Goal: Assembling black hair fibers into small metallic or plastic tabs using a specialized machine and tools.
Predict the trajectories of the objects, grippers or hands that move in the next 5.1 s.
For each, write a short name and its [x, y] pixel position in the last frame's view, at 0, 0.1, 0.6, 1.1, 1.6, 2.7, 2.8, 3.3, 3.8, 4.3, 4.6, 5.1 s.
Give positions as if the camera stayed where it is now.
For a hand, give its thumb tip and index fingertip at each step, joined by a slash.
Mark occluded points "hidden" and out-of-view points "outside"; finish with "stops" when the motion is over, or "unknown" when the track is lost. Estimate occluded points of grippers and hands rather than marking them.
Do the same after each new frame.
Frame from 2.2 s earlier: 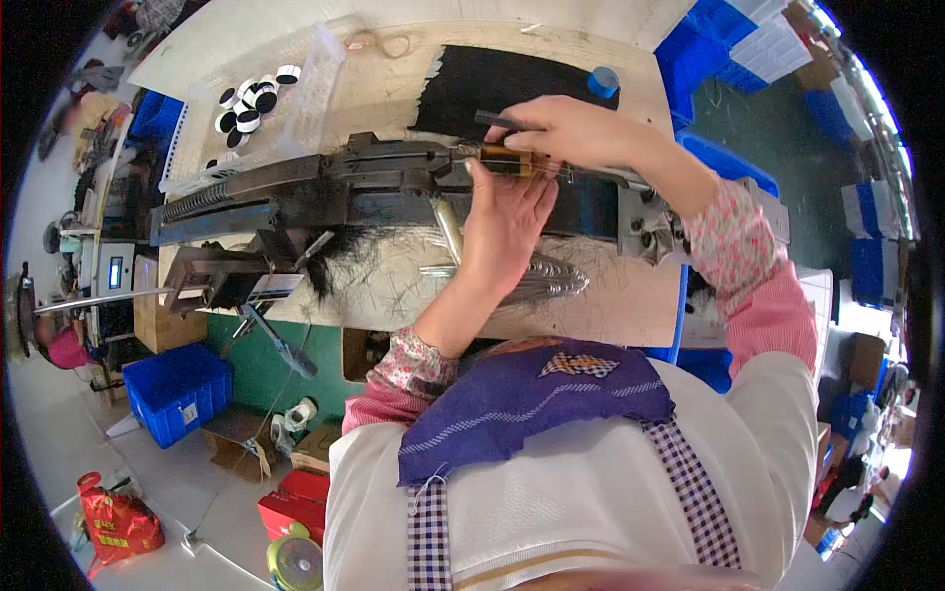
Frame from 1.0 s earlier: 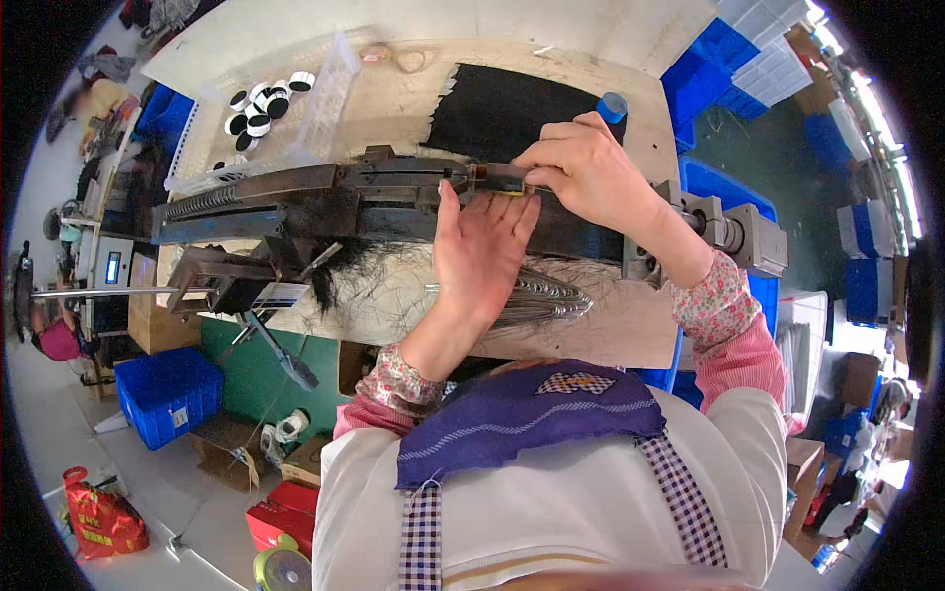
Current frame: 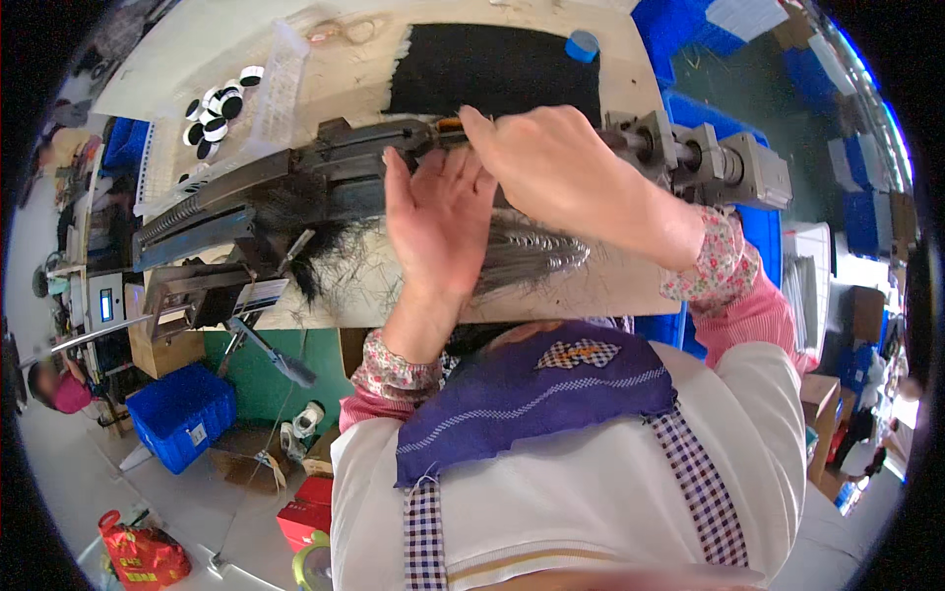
dark flat metal tool: [519, 190] [526, 203] [556, 257] hidden hidden [505, 68] [547, 87] [500, 115] [440, 132] [543, 173] [600, 203] [564, 79]
yellow grooved block: [450, 130] [448, 129] [518, 150] [535, 152] [535, 152] [535, 152] [535, 152] [535, 152] [532, 152] [529, 153] [582, 219] [579, 98]
blue-handled lever: [288, 366] [288, 366] [288, 366] [233, 398] [291, 369] stops
thin metal wire: [524, 139] [524, 139] [524, 139] [524, 139] hidden [475, 73] stops
thin metal wire: hidden hidden hidden [582, 228] [560, 253] [570, 145] [560, 135] [441, 124] [476, 124] [501, 125] stops
tuft of black fibers: hidden hidden hidden hidden hidden hidden hidden hidden hidden [309, 249] [352, 223] [469, 131]
left hand: [390, 147]/[447, 159] [398, 141]/[454, 153] [498, 171]/[514, 160] [249, 396]/[211, 413] [546, 280]/[529, 232] [555, 167]/[550, 180] [544, 153]/[539, 163] [420, 163]/[421, 143] [473, 199]/[458, 194] [287, 253]/[311, 245] [364, 229]/[382, 228] [480, 134]/[504, 153]
right hand: [510, 161]/[485, 122] [503, 160]/[483, 123] [561, 265]/[560, 243] [606, 222]/[613, 208] [585, 206]/[575, 198] [517, 87]/[518, 70] [549, 129]/[546, 101] [478, 129]/[471, 110] [457, 141]/[454, 127] [547, 143]/[545, 131] [589, 207]/[606, 201] [598, 91]/[577, 69]

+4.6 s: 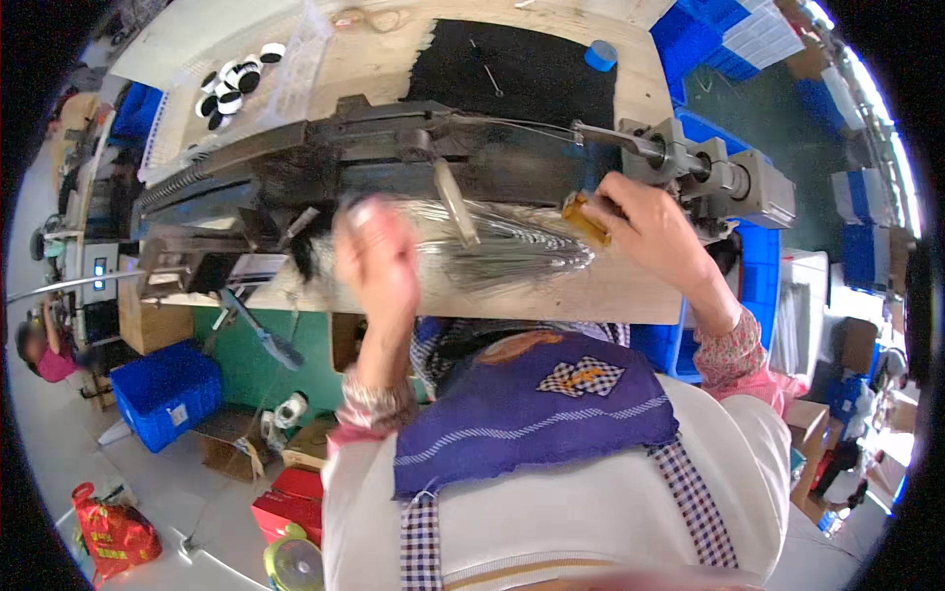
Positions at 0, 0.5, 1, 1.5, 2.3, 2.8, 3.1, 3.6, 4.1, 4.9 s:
dark flat metal tool: [605, 205] [581, 79] [517, 68] [509, 82] [493, 106] [525, 176] [539, 211] [555, 257] [551, 218] [538, 133]
yellow grooved block: [586, 219] [594, 97] [502, 115] [483, 116] [486, 121] [471, 119] [475, 120] [522, 175] stops
blue-handled lever: [279, 349] [279, 349] [279, 349] [279, 349] [279, 349] [279, 349] [279, 349] [279, 349] [241, 353] [278, 348]
thin metal wire: hidden hidden hidden hidden hidden hidden hidden hidden [603, 214] [476, 142]
tuft of black fibers: [356, 199] [483, 122] [480, 109] hidden hidden hidden hidden hidden hidden hidden
left hand: [368, 206]/[386, 208] [493, 126]/[514, 148] [481, 115]/[514, 136] [424, 123]/[504, 112] [415, 116]/[498, 107] [397, 121]/[467, 129] [435, 115]/[480, 126] [483, 269]/[510, 222] [254, 347]/[213, 361] [514, 207]/[536, 237]
right hand: [595, 208]/[612, 204] [613, 94]/[595, 71] [513, 100]/[493, 91] [511, 151]/[485, 125] [530, 109]/[517, 99] [522, 136]/[516, 115] [522, 140]/[511, 110] [555, 264]/[555, 246] [665, 199]/[666, 188] [562, 135]/[546, 120]

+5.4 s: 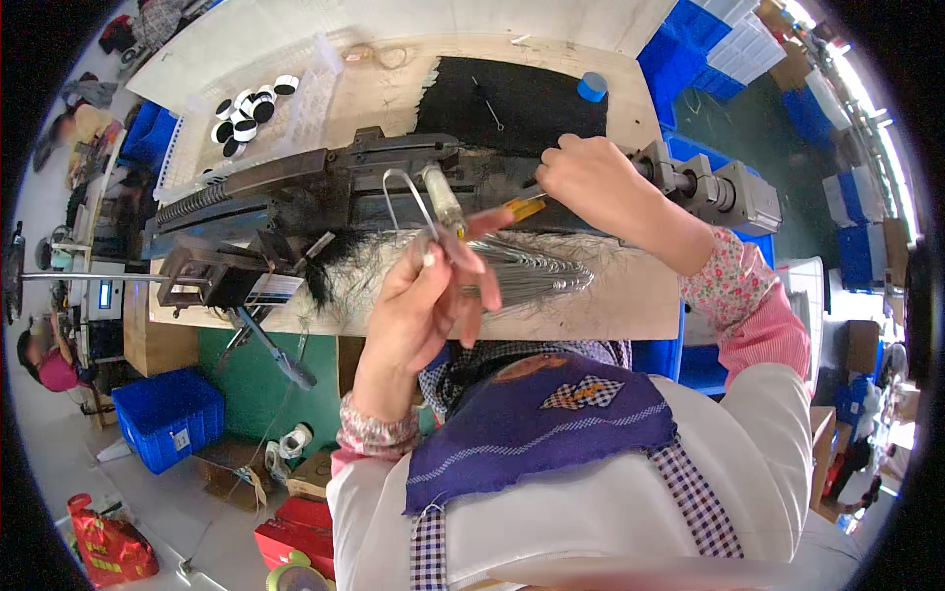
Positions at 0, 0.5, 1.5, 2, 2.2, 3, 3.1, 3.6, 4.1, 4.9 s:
dark flat metal tool: [532, 192] [492, 66] [436, 162] [494, 132] [500, 131] [498, 79] [551, 79] [513, 135] [467, 152] [520, 198]
silver clamp lever: [443, 199] [376, 210] [376, 210] [376, 210] [376, 210] [376, 210] [376, 210] [376, 210] [374, 207] [453, 225]
thin metal wire: [488, 105] [469, 69] hidden hidden hidden [511, 146] stops
thin metal wire: [412, 198] [455, 286] [458, 269] [460, 262] [475, 259] [543, 247] [560, 192] [501, 134] [504, 143] [510, 156]
left hand: [433, 243]/[467, 266] [463, 300]/[487, 319] [464, 286]/[486, 306] [468, 280]/[489, 301] [460, 286]/[481, 306] [533, 268]/[541, 272] [547, 220]/[549, 229] [470, 157]/[476, 148] [363, 176]/[412, 201] [308, 264]/[343, 269]
right hand: [563, 190]/[551, 174] [490, 79]/[501, 83] [460, 169]/[473, 166] [513, 147]/[524, 144] [518, 145]/[535, 139] [520, 99]/[529, 93] [549, 115]/[551, 104] [512, 156]/[512, 142] [478, 159]/[475, 142] [539, 209]/[529, 193]

